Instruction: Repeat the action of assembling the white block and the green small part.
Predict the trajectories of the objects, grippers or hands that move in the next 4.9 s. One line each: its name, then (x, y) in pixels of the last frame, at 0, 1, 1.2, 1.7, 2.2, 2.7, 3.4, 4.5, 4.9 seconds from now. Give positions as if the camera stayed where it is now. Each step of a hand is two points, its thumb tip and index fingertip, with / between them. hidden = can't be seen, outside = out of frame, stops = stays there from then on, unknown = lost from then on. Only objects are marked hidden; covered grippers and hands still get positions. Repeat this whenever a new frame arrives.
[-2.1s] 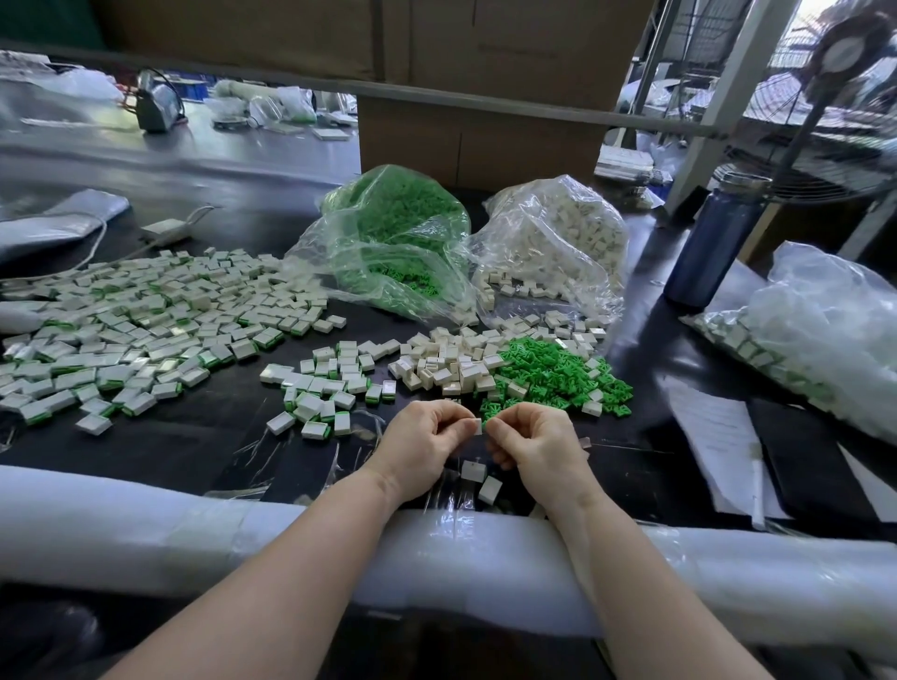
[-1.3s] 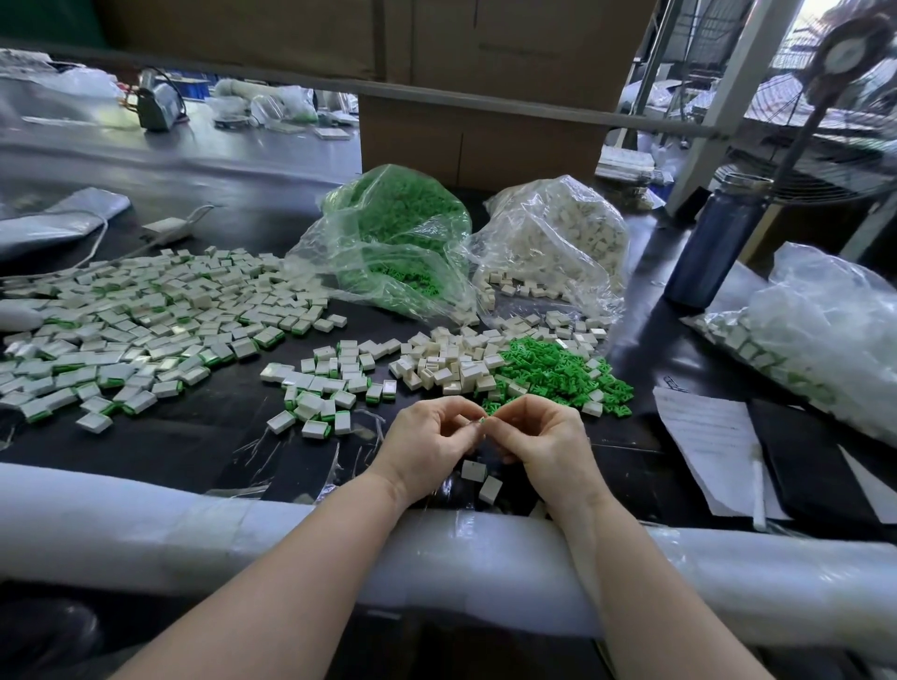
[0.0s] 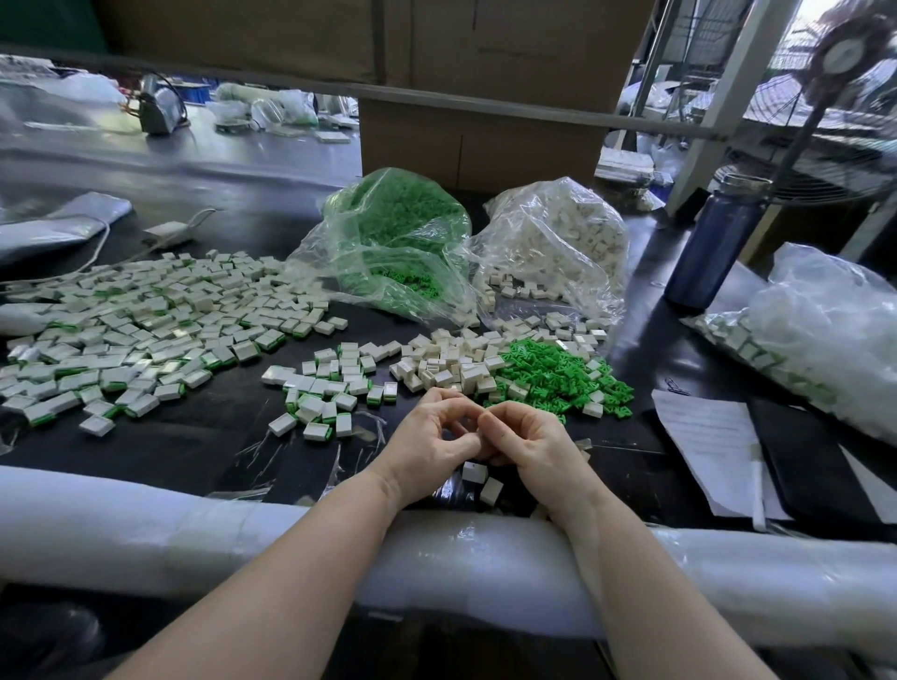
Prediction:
left hand: (480, 436)/(497, 425) (483, 444)/(495, 438) (482, 442)/(493, 437) (486, 445)/(495, 441) (486, 432)/(492, 427) (483, 431)/(489, 419) (484, 428)/(489, 416) (434, 410)/(409, 373) (469, 415)/(458, 373)
right hand: (474, 417)/(466, 426) (476, 424)/(467, 434) (474, 423)/(464, 433) (479, 424)/(472, 440) (479, 408)/(466, 425) (482, 423)/(483, 422) (485, 418)/(483, 423) (542, 405)/(530, 396) (526, 414)/(514, 373)

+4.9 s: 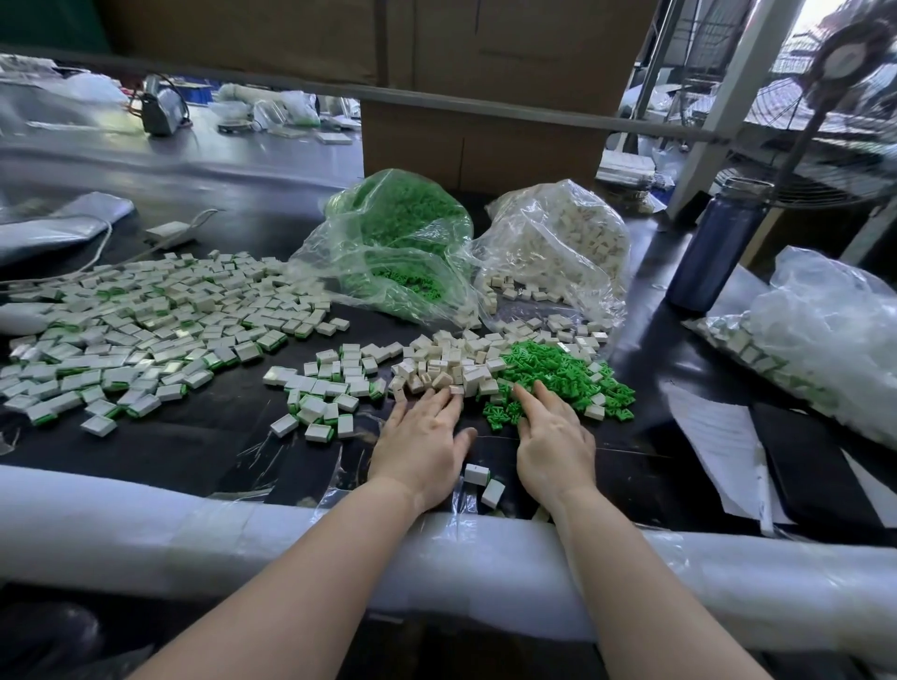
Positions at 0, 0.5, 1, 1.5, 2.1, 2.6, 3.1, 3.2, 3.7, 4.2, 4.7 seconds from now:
left hand: (470, 417)/(459, 375) (478, 418)/(478, 408) (464, 411)/(464, 405) (466, 416)/(470, 406) (467, 415)/(468, 410) (471, 417)/(468, 412) (469, 416)/(468, 411) (469, 416)/(468, 411) (470, 418)/(470, 413) (476, 418)/(472, 415) (483, 423)/(488, 415)
right hand: (527, 416)/(516, 375) (530, 408)/(508, 399) (521, 409)/(507, 401) (487, 426)/(479, 410) (482, 422)/(484, 413) (489, 419)/(485, 417) (491, 420)/(491, 416) (492, 422)/(492, 419) (509, 409)/(498, 404) (495, 417)/(501, 410) (493, 418)/(500, 419)

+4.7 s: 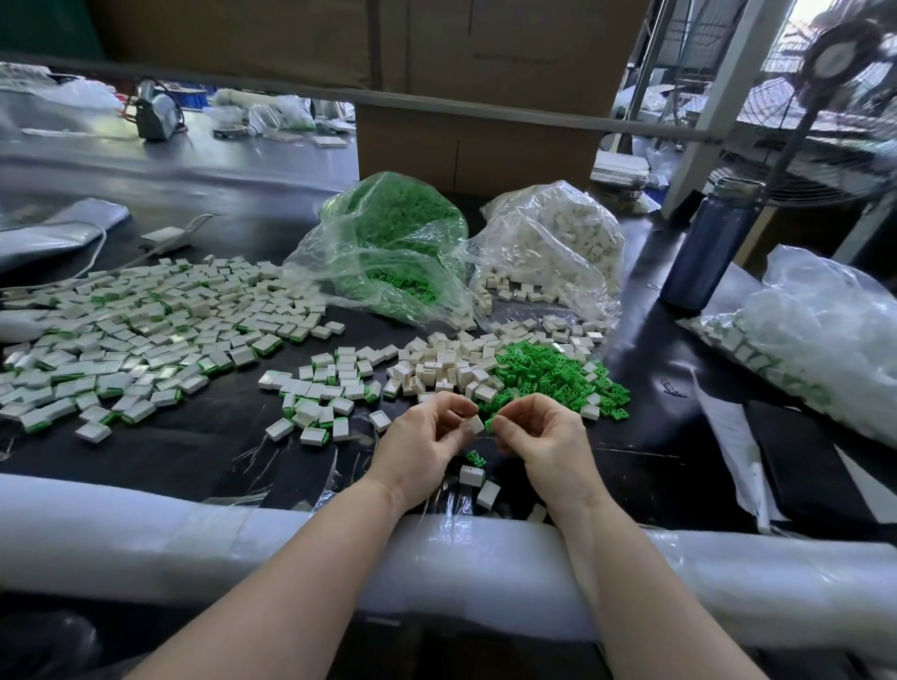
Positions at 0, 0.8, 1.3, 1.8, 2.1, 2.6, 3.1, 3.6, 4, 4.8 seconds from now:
white plastic block: (474, 425) (451, 413) (459, 419) (470, 420) (469, 422) (470, 429) (457, 408) (459, 412) (471, 424) (473, 431)
small green plastic part: (475, 458) (474, 454) (469, 459) (469, 459) (469, 459) (469, 459) (469, 459) (478, 438) (485, 422) (480, 432)
left hand: (478, 425)/(483, 416) (457, 411)/(458, 407) (461, 414)/(464, 407) (461, 418)/(466, 413) (462, 419)/(467, 414) (470, 424)/(478, 419) (458, 405)/(464, 404) (459, 407)/(465, 404) (471, 422)/(477, 416) (471, 423)/(479, 421)

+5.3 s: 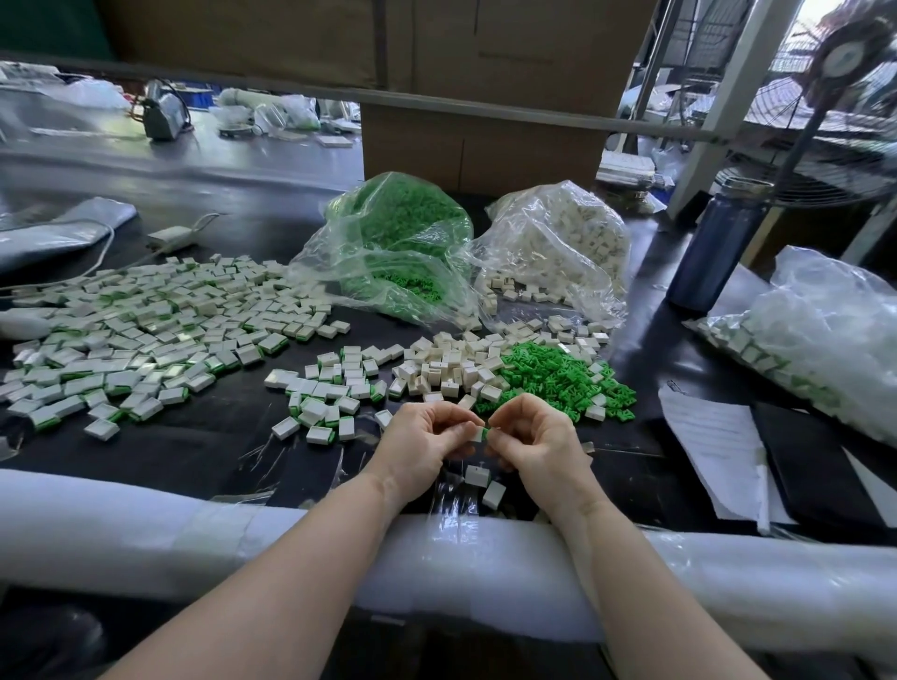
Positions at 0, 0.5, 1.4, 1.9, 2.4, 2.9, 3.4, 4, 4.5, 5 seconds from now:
right hand: (486, 434)/(490, 427) (487, 425)/(491, 420) (484, 428)/(493, 420) (488, 422)/(487, 423) (487, 422)/(485, 435) (485, 434)/(488, 451) (484, 438)/(487, 453) (490, 420)/(491, 438) (489, 421)/(487, 433) (485, 431)/(486, 444)

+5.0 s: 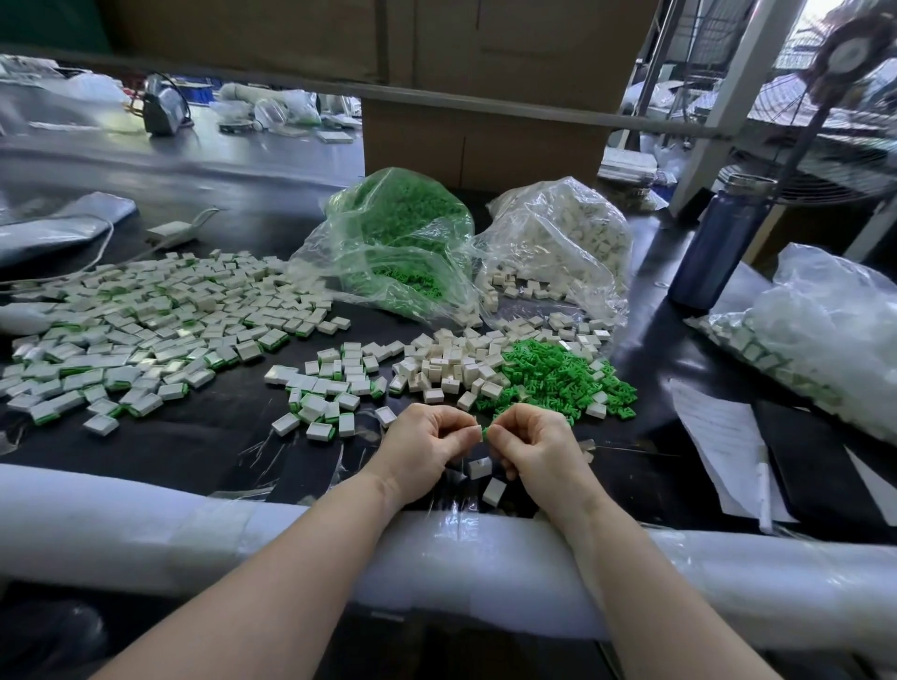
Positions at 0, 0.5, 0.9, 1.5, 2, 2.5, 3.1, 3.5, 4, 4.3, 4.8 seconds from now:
white plastic block: (478, 433) (482, 427) (476, 426) (477, 428) hidden hidden hidden (480, 424) (481, 423) (440, 402) hidden
small green plastic part: (485, 433) (483, 428) (481, 423) hidden hidden hidden hidden (484, 418) (484, 420) (446, 399) hidden
left hand: (480, 428)/(484, 431) (484, 423)/(490, 430) (482, 428)/(493, 423) (487, 430)/(500, 425) (487, 438)/(498, 433) (485, 437)/(496, 431) (487, 441)/(498, 435) (486, 422)/(486, 420) (486, 424)/(489, 420) (442, 399)/(453, 382) (420, 404)/(405, 380)
right hand: (485, 428)/(487, 441) (483, 421)/(490, 435) (479, 426)/(487, 434) (476, 416)/(468, 438) (477, 421)/(471, 439) (476, 420)/(467, 435) (478, 424)/(471, 440) (489, 412)/(484, 411) (487, 416)/(484, 420) (504, 407)/(504, 418) (513, 405)/(516, 415)

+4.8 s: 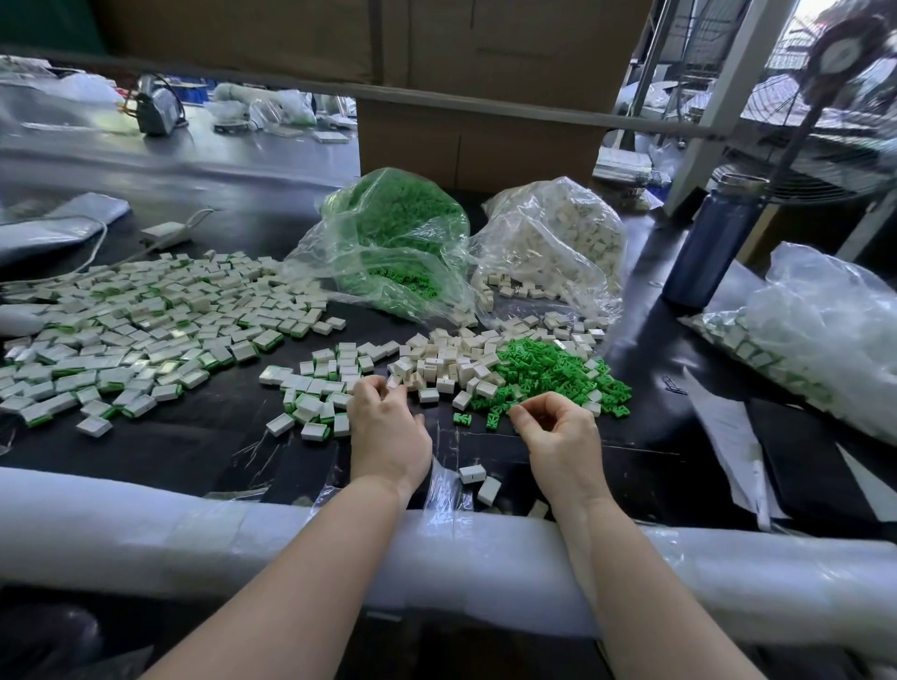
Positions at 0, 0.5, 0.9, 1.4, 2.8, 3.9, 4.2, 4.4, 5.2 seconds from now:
white plastic block: hidden hidden hidden (464, 418) (476, 427) (471, 416) (475, 426) (476, 433) (480, 424)
small green plastic part: (461, 418) (461, 420) (476, 436) (485, 419) (485, 423) (483, 416) (483, 425) (481, 429) (487, 421)
left hand: (416, 404)/(400, 380) (437, 405)/(432, 384) (428, 400)/(431, 382) (466, 416)/(478, 402) (471, 420)/(488, 418) (470, 410)/(480, 417) (475, 418)/(485, 425) (476, 423)/(483, 431) (478, 420)/(483, 420)
right hand: (509, 404)/(511, 414) (467, 425)/(456, 404) (474, 427)/(474, 414) (484, 418)/(484, 418) (481, 428)/(484, 420) (485, 419)/(482, 424) (482, 420)/(482, 432) (479, 425)/(480, 437) (487, 420)/(483, 421)

